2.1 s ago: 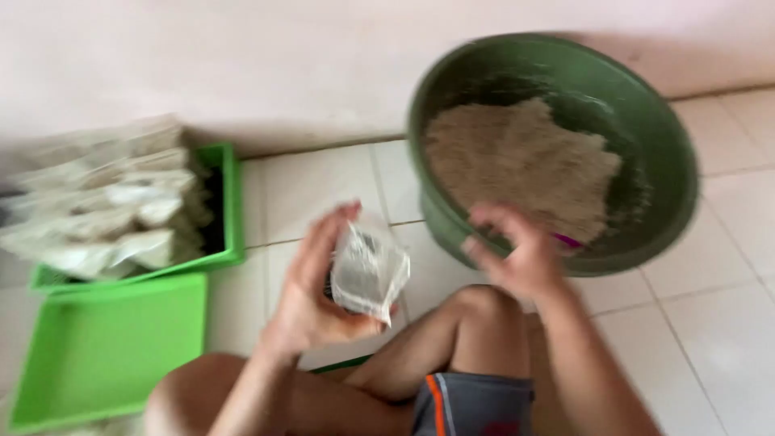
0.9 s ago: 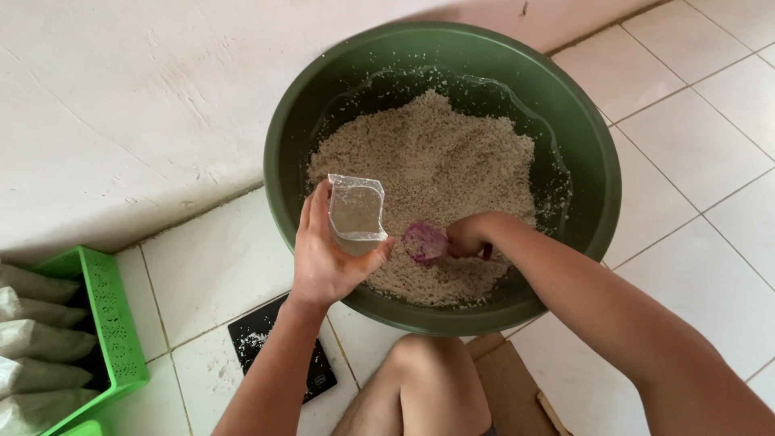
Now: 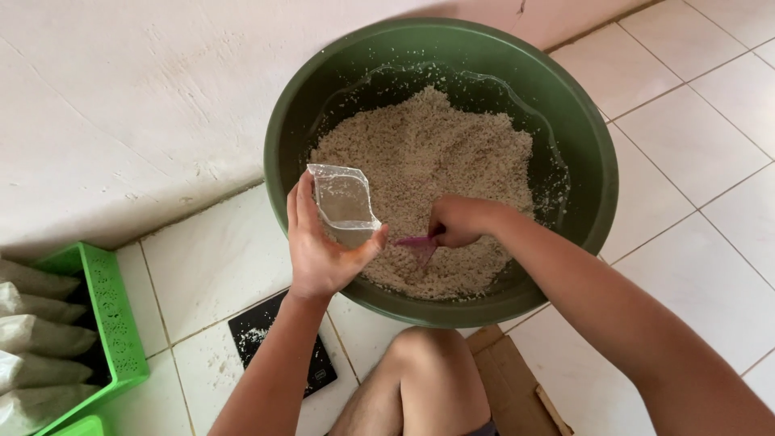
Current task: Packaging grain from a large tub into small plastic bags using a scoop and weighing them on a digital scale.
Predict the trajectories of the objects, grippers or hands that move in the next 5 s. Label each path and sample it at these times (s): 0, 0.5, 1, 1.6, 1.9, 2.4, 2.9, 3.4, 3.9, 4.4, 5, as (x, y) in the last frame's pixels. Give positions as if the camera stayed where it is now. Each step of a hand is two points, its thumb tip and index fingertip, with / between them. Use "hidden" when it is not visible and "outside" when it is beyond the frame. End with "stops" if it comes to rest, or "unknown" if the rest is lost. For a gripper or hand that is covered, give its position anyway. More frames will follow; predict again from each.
clear plastic zip bag: (344, 203) (351, 200) (364, 202) (368, 202) (369, 203) (370, 206) stops
purple plastic scoop: (419, 247) (420, 200) (425, 152) (380, 191) (474, 153) (442, 213) (441, 207) (452, 201) (421, 170) (391, 200) (465, 232)
left hand: (392, 231)/(315, 175) (395, 226)/(318, 173) (397, 234)/(309, 168) (397, 230)/(314, 161) (399, 234)/(334, 169) (398, 237)/(336, 169) (398, 243)/(342, 172) (399, 243)/(331, 168) (399, 243)/(326, 163) stops
right hand: (433, 243)/(436, 246) (449, 201)/(456, 209) (478, 181)/(470, 168) (428, 223)/(429, 195) (522, 181)/(525, 178) (464, 216)/(466, 214) (465, 207)/(479, 215) (489, 210)/(487, 206) (491, 190)/(477, 181) (433, 225)/(437, 211) (475, 212)/(484, 220)

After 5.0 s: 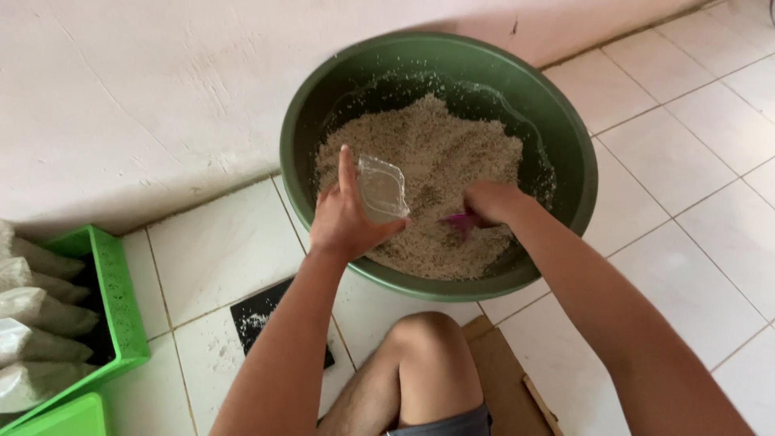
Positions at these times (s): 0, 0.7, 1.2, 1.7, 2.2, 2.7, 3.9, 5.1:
purple plastic scoop: (460, 222) (464, 197) (468, 197) (478, 178) (407, 163) (446, 140) (446, 165) (392, 178)
right hand: (470, 204)/(478, 212) (491, 202)/(494, 202) (494, 204)/(500, 200) (518, 188)/(513, 188) (451, 183)/(442, 187) (495, 153)/(492, 165) (478, 174)/(475, 174) (435, 199)/(428, 187)

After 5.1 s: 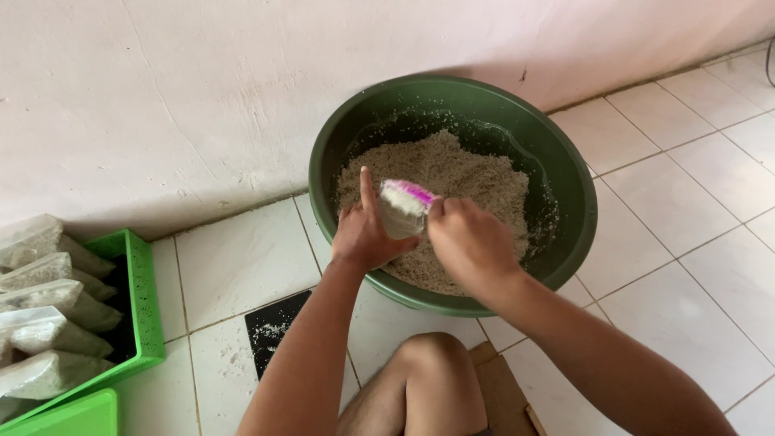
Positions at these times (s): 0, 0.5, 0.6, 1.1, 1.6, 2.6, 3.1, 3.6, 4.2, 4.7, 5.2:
purple plastic scoop: (411, 196) (451, 217) (437, 253) (452, 227) (465, 195) (467, 191) (426, 241) (439, 195) (453, 174) (421, 188) (465, 202)
right hand: (449, 217)/(443, 206) (480, 221)/(482, 224) (460, 250)/(458, 251) (476, 231)/(483, 237) (501, 208)/(499, 205) (500, 201)/(505, 209) (433, 237)/(437, 238) (464, 201)/(463, 207) (482, 195)/(481, 190) (455, 206)/(458, 211) (493, 212)/(496, 210)

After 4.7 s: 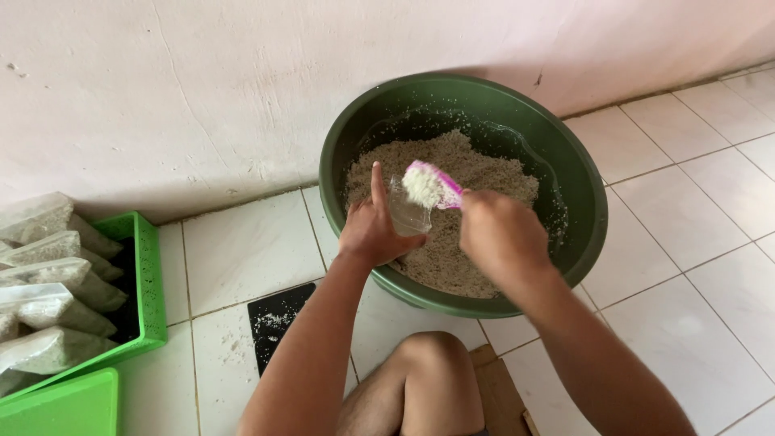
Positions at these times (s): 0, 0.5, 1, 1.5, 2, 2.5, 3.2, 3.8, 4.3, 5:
clear plastic zip bag: (409, 213) (409, 205) (410, 205) (412, 205) (411, 207) (413, 205) (416, 192) (451, 194) (464, 217) (457, 217)
purple plastic scoop: (432, 187) (474, 203) (441, 244) (467, 200) (452, 172) (481, 181) (472, 254) stops
left hand: (422, 238)/(374, 168) (423, 237)/(376, 167) (424, 236)/(378, 167) (426, 236)/(379, 168) (426, 237)/(378, 167) (425, 240)/(379, 169) (390, 237)/(395, 188) (402, 223)/(402, 215) (432, 215)/(439, 211) (417, 221)/(427, 220)
right hand: (467, 207)/(470, 212) (503, 215)/(506, 214) (451, 240)/(451, 240) (496, 215)/(498, 212) (491, 196)/(485, 189) (515, 206)/(516, 206) (424, 214)/(441, 226) (484, 189)/(482, 190) (496, 206)/(500, 209) (497, 222)/(490, 225)

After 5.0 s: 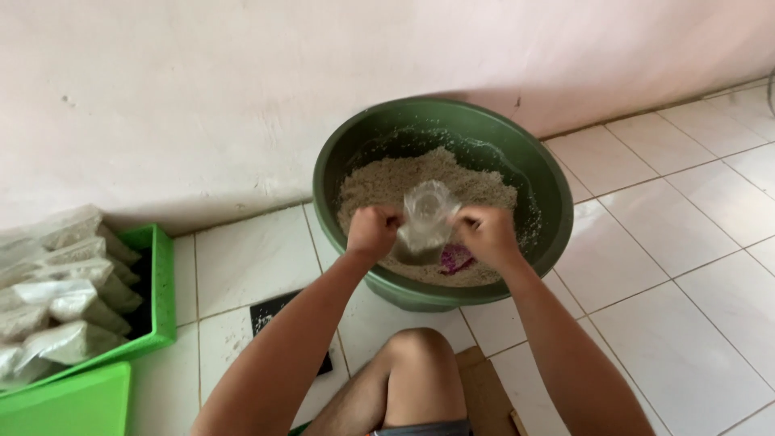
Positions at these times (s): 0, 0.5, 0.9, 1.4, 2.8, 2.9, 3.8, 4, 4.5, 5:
clear plastic zip bag: (426, 219) (419, 207) (340, 224) (267, 323) (275, 325) (276, 324) (283, 333) (282, 328) (292, 322) (218, 305)
left hand: (394, 225)/(402, 224) (386, 217)/(390, 215) (295, 227)/(297, 223) (239, 337)/(241, 334) (248, 346)/(249, 336) (249, 345)/(248, 335) (250, 352)/(253, 351) (253, 350)/(253, 338) (252, 331)/(252, 328) (192, 319)/(195, 320)
right hand: (458, 221)/(451, 223) (448, 199)/(452, 196) (378, 207)/(386, 210) (288, 307)/(292, 310) (288, 323)/(291, 312) (290, 323)/(292, 312) (302, 323)/(295, 321) (302, 326)/(297, 316) (338, 315)/(338, 314) (327, 366)/(337, 336)

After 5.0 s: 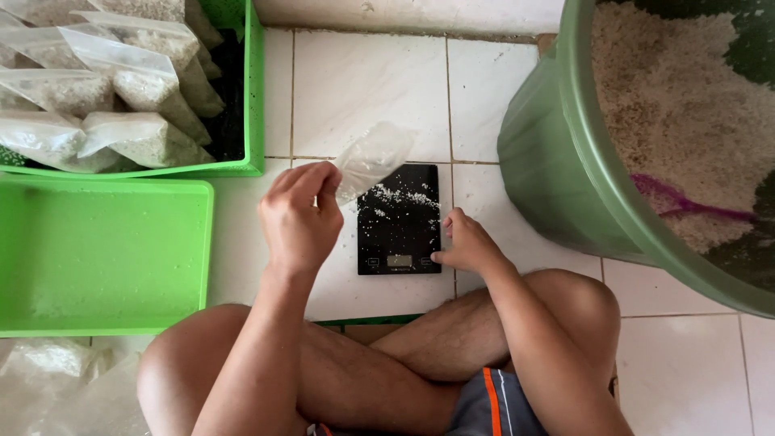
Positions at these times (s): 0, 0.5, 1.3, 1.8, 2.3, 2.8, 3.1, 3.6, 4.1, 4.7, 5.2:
clear plastic zip bag: (369, 163) (330, 160) (313, 151) (319, 163) stops
black digital scale: (398, 219) (398, 219) (398, 219) (398, 219) (406, 214) (483, 256) (731, 319) outside outside outside outside
left hand: (331, 171)/(338, 176) (298, 164)/(298, 165) (300, 184)/(279, 169) (340, 222)/(306, 209) (368, 247)/(360, 239) (370, 300)/(368, 264) (487, 368)/(505, 321) (717, 137)/(690, 173) (742, 132)/(717, 157) (712, 130)/(695, 162) (686, 99)/(671, 122)
right hand: (431, 260)/(448, 229) (432, 246)/(447, 221) (433, 242)/(444, 220) (435, 217)/(439, 206) (429, 216)/(435, 208) (494, 246)/(486, 224) (602, 285)/(589, 245) outside/(759, 210) outside outside outside

